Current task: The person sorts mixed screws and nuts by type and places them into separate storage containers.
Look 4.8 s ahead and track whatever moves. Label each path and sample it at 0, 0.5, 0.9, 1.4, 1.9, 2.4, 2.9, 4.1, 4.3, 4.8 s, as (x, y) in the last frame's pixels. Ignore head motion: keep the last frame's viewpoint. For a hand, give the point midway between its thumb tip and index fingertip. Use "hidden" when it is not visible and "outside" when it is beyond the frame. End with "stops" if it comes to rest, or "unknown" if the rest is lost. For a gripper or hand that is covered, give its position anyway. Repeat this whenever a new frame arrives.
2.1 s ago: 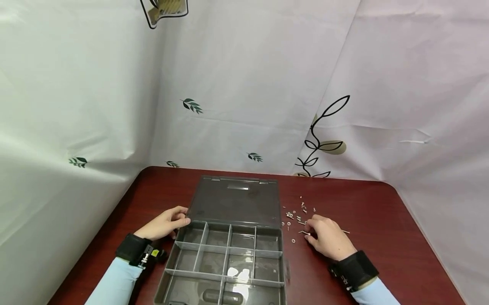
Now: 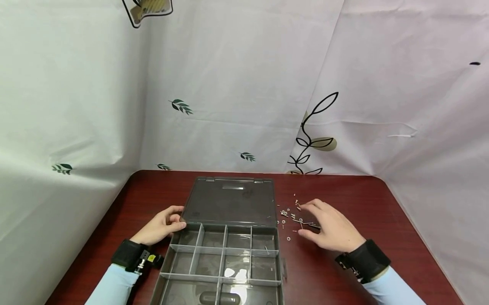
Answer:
short silver screw: (285, 213) (285, 213) (285, 213) (284, 214) (283, 215) (282, 216) (274, 220) (258, 238) stops
right hand: (301, 222) (312, 220) (298, 219) (284, 216) (285, 218) (288, 218) (277, 223) (286, 222) (292, 221) (301, 216)

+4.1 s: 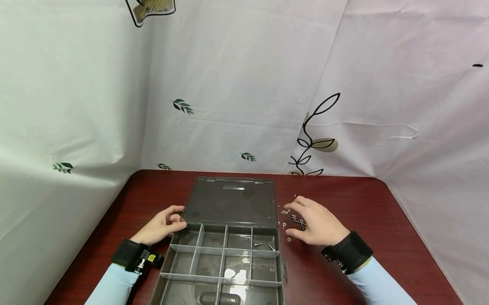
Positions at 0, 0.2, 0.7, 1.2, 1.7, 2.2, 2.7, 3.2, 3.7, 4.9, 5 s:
short silver screw: hidden hidden hidden hidden (315, 227) (315, 228) (314, 229) (309, 225) (282, 225) (263, 239) (263, 239)
right hand: (287, 223) (292, 222) (302, 217) (314, 217) (324, 226) (323, 231) (324, 233) (319, 229) (291, 228) (304, 228) (305, 228)

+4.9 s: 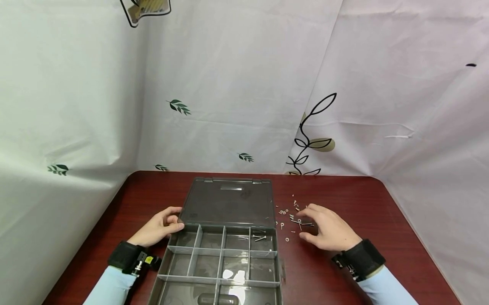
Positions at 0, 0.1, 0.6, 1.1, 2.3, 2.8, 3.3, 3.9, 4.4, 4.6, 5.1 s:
long silver screw: (307, 224) (307, 224) (306, 223) (304, 225) (271, 254) (260, 264) stops
long silver screw: (337, 227) (337, 227) (337, 227) (337, 227) (337, 227) hidden hidden (334, 226) (335, 223) (330, 219) (298, 225)
right hand: (302, 228) (303, 228) (308, 226) (311, 228) (273, 257) (288, 229) (322, 218) (340, 228) (342, 228) (337, 223) (307, 229)

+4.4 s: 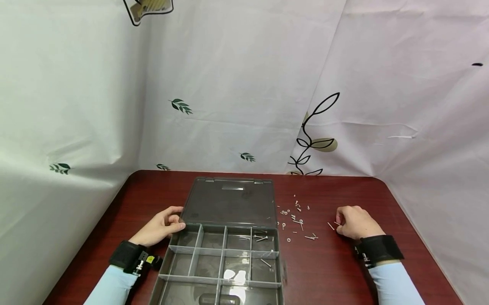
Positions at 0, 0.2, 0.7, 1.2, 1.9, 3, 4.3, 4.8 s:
long silver screw: (337, 224) (332, 219) (300, 226) (274, 257) (271, 278) stops
long silver screw: (331, 225) (331, 225) (331, 225) (331, 225) hidden (329, 225) (265, 263) (259, 273)
right hand: (344, 229) (339, 224) (308, 230) (276, 255) (302, 225) (335, 230) (268, 268) (284, 239)

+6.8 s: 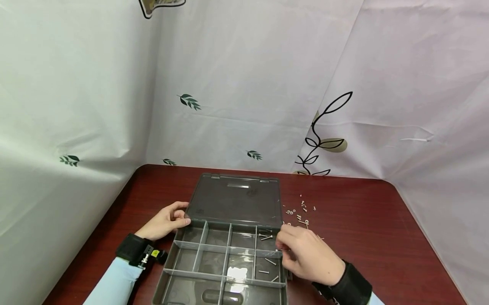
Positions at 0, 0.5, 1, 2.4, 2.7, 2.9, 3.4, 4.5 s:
long silver screw: (280, 251) (267, 264) stops
long silver screw: (308, 229) (308, 229) hidden (306, 228) (306, 231) (306, 230) (292, 238) (266, 270)
right hand: (288, 255) (267, 258) (287, 229) (311, 233) (314, 235) (314, 235) (299, 242) (285, 241)

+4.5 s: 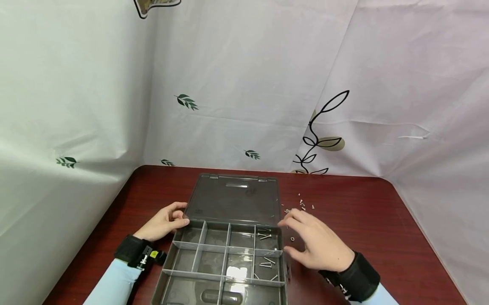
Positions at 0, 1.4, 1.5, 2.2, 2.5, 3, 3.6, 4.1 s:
small silver nut: (292, 239) (292, 239) (292, 239) (292, 241) (285, 251) (276, 286) hidden hidden
right hand: (284, 240) (296, 243) (296, 244) (298, 244) (292, 255) (280, 291) (265, 283) (282, 235)

